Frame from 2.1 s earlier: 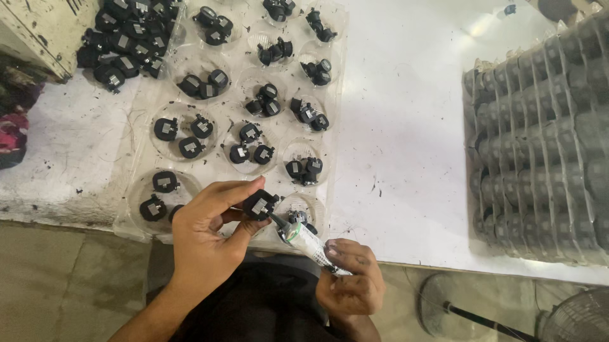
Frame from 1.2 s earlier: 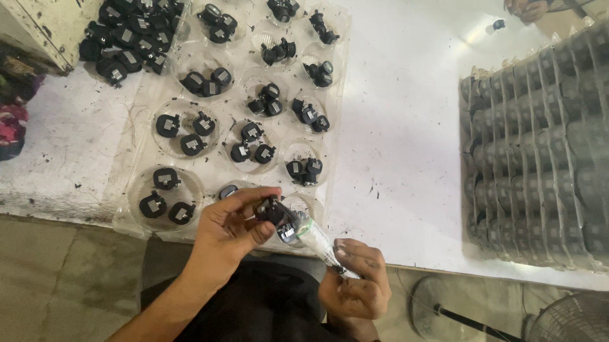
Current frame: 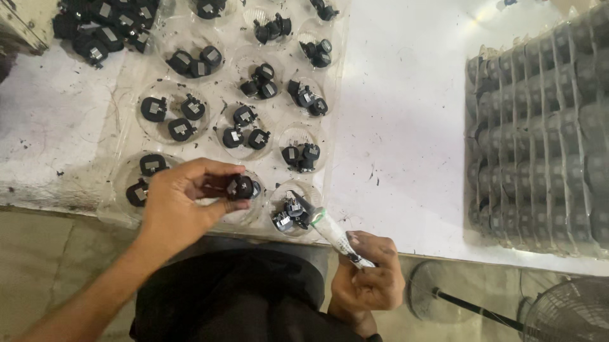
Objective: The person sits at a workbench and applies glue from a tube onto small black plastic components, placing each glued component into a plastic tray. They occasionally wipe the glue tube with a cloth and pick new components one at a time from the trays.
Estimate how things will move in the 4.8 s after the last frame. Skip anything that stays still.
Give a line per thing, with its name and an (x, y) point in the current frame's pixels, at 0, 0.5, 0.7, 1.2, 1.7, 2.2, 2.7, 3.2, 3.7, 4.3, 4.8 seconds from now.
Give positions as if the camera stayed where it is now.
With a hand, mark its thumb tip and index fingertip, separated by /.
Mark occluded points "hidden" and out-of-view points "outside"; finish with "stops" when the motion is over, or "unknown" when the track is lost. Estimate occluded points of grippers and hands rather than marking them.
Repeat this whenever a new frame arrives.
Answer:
white glue tube: (330, 231) (342, 237) (346, 233) (337, 203) (319, 209) (313, 215) (311, 216) (320, 218) (318, 220) (359, 224) (364, 227)
small black plastic component: (240, 187) (232, 218) (233, 217) (235, 215) hidden hidden hidden hidden hidden hidden hidden
small black plastic component: (255, 188) (255, 188) (253, 190) (271, 162) (268, 171) (270, 176) (265, 173) (283, 193) (272, 191) (246, 203) (249, 198)
small black plastic component: (294, 206) (294, 206) (294, 206) (294, 206) (294, 206) (294, 206) (294, 206) (294, 206) (294, 206) (294, 206) (291, 192)
left hand: (241, 201)/(242, 170) (215, 217)/(245, 209) (247, 211)/(234, 191) (264, 179)/(244, 150) (264, 186)/(267, 152) (265, 190)/(272, 157) (260, 190)/(267, 155) (273, 204)/(283, 181) (258, 197)/(277, 183) (248, 215)/(240, 196) (282, 209)/(285, 209)
right hand: (342, 240)/(359, 274) (351, 247)/(369, 280) (352, 245)/(370, 279) (343, 223)/(363, 232) (328, 220)/(355, 249) (333, 229)/(354, 257) (331, 231)/(352, 260) (339, 229)/(354, 261) (337, 228)/(353, 261) (362, 236)/(379, 267) (365, 240)/(383, 269)

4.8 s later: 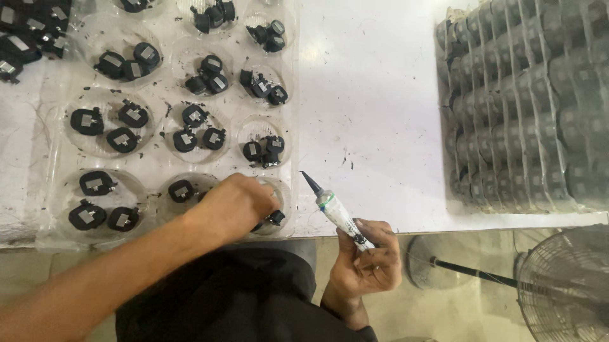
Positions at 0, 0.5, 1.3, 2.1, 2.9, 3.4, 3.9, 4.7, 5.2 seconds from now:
white glue tube: (340, 215) (344, 219) (298, 225) (299, 227) (304, 230) (309, 218) (362, 235) (371, 234) (315, 241)
small black plastic component: (256, 190) (249, 173) (240, 184) (241, 185) (255, 206) (252, 193) (257, 190) (264, 185) (264, 185)
small black plastic component: (254, 221) (254, 221) (254, 221) (254, 221) (254, 221) (254, 221) (254, 221) (253, 214) (253, 201)
left hand: (258, 206)/(261, 206) (250, 196)/(260, 162) (242, 196)/(241, 162) (243, 201)/(241, 165) (248, 216)/(258, 193) (254, 205)/(256, 178) (246, 186)/(249, 187) (258, 230)/(266, 210) (262, 215)/(259, 181)
right hand: (342, 228)/(363, 255) (349, 233)/(371, 250) (310, 231)/(334, 262) (316, 233)/(336, 264) (319, 234)/(339, 266) (318, 227)/(348, 260) (362, 242)/(382, 276) (375, 250)/(391, 270) (321, 248)/(348, 277)

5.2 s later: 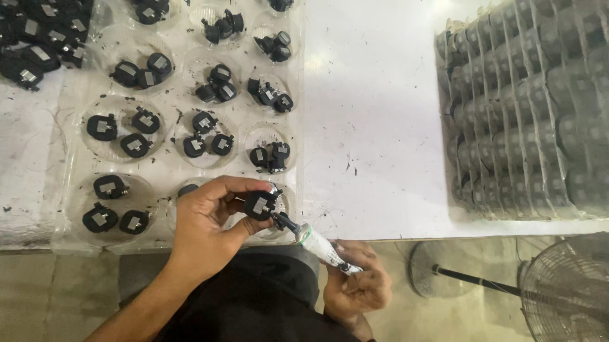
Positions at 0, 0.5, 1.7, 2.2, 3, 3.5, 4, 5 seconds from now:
white glue tube: (319, 246) (312, 245) (317, 243) (313, 241) (383, 233) (394, 241) (315, 242) (305, 243)
small black plastic component: (260, 205) (261, 206) (269, 218) (265, 217) (258, 226) stops
small black plastic component: (279, 221) (279, 221) (279, 221) (279, 221) (279, 221) (298, 214) (261, 194) (254, 205)
left hand: (268, 219)/(266, 186) (262, 218)/(264, 183) (265, 229)/(271, 205) (256, 226)/(265, 205) (255, 236)/(245, 221) (296, 225)/(297, 211) (261, 214)/(264, 173) (255, 219)/(257, 186)
right hand: (325, 253)/(352, 281) (331, 251)/(349, 281) (330, 245)/(351, 279) (329, 244)/(350, 278) (382, 244)/(398, 276) (393, 256)/(406, 282) (320, 254)/(348, 276) (327, 251)/(344, 280)

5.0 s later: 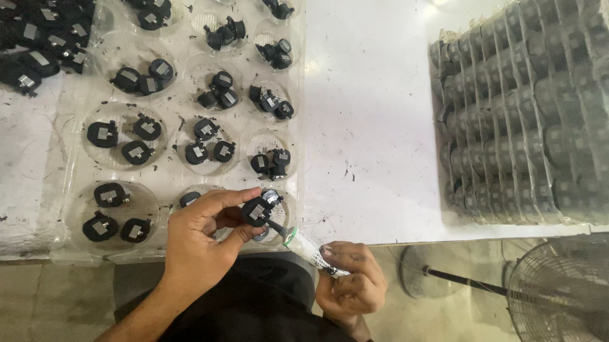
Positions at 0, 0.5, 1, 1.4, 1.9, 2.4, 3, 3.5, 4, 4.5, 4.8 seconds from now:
white glue tube: (305, 249) (312, 249) (320, 250) (318, 255) (317, 253) (367, 251) (364, 243) (351, 235) (314, 241) stops
small black plastic component: (256, 212) (259, 209) (268, 220) (270, 230) (269, 232) (282, 219) (281, 224) stops
small black plastic component: (260, 163) (260, 163) (260, 163) (260, 163) (260, 163) (260, 163) (262, 162) (274, 158) (272, 195) stops
left hand: (256, 225)/(259, 193) (259, 225)/(259, 192) (268, 232)/(270, 203) (265, 241)/(272, 218) (263, 240)/(274, 221) (275, 235)/(281, 211) (256, 178)/(247, 161) (259, 169)/(255, 154) (266, 206)/(269, 173) (266, 215)/(273, 181) (268, 215)/(272, 181)
right hand: (327, 257)/(344, 286) (328, 255)/(348, 286) (327, 252)/(351, 287) (331, 260)/(352, 292) (328, 258)/(353, 292) (370, 261)/(388, 293) (366, 257)/(383, 287) (357, 250)/(377, 266) (321, 245)/(345, 273) (332, 249)/(349, 277) (331, 244)/(353, 276)

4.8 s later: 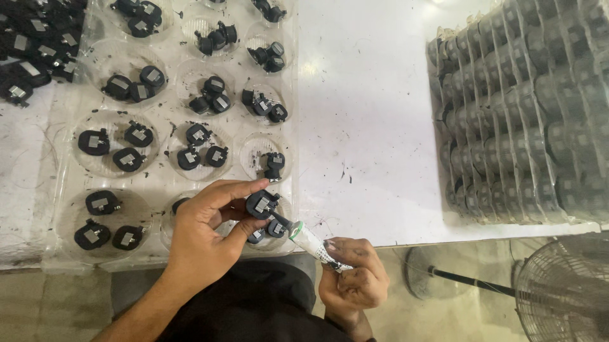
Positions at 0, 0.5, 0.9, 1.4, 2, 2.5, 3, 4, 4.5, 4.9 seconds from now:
white glue tube: (310, 243) (312, 240) (317, 242) (313, 241) (358, 223) (287, 183) (82, 124) (14, 159) (33, 171) (48, 171)
small black plastic component: (261, 204) (259, 203) (274, 220) (268, 217) (252, 148) (245, 155) hidden hidden hidden hidden
left hand: (261, 219)/(265, 185) (267, 223)/(265, 184) (275, 233)/(281, 205) (261, 227)/(273, 206) (244, 157)/(249, 139) (76, 111)/(103, 95) outside outside outside outside
right hand: (327, 247)/(349, 280) (320, 245)/(348, 279) (332, 247)/(353, 280) (323, 246)/(348, 280) (358, 235)/(380, 264) (299, 195)/(333, 214) (119, 131)/(161, 129) (54, 195)/(20, 136) (116, 163)/(104, 144) (105, 155)/(103, 120)

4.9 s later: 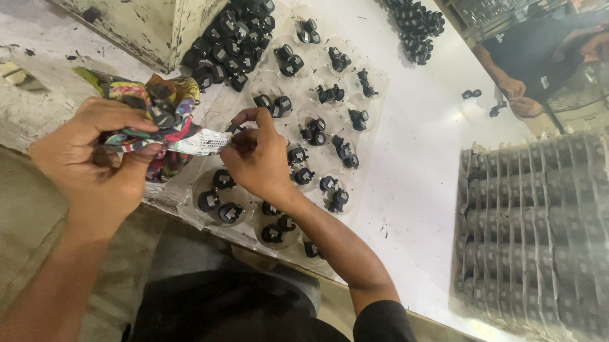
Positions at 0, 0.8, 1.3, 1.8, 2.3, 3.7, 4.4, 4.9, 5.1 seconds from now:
white glue tube: (198, 143) (191, 156) (220, 155) (206, 190) (193, 192) (202, 192) (206, 188) (213, 191) (210, 192)
multicolored patterned cloth: (152, 116) (141, 127) (166, 136) (171, 150) (169, 146) (176, 152) (179, 152) (186, 155) (186, 153)
left hand: (152, 137)/(144, 126) (129, 147)/(104, 140) (163, 164)/(153, 166) (152, 156)/(139, 149) (135, 136)/(124, 129) (150, 147)/(152, 138) (156, 147)/(155, 137) (166, 153)/(166, 143) (163, 151)/(163, 141)
right hand: (227, 146)/(240, 122) (235, 158)/(223, 147) (256, 139)/(245, 133) (238, 212)/(235, 203) (223, 228)/(210, 221) (221, 229)/(217, 224) (228, 215)/(223, 216) (226, 215)/(220, 223) (227, 220)/(218, 227)

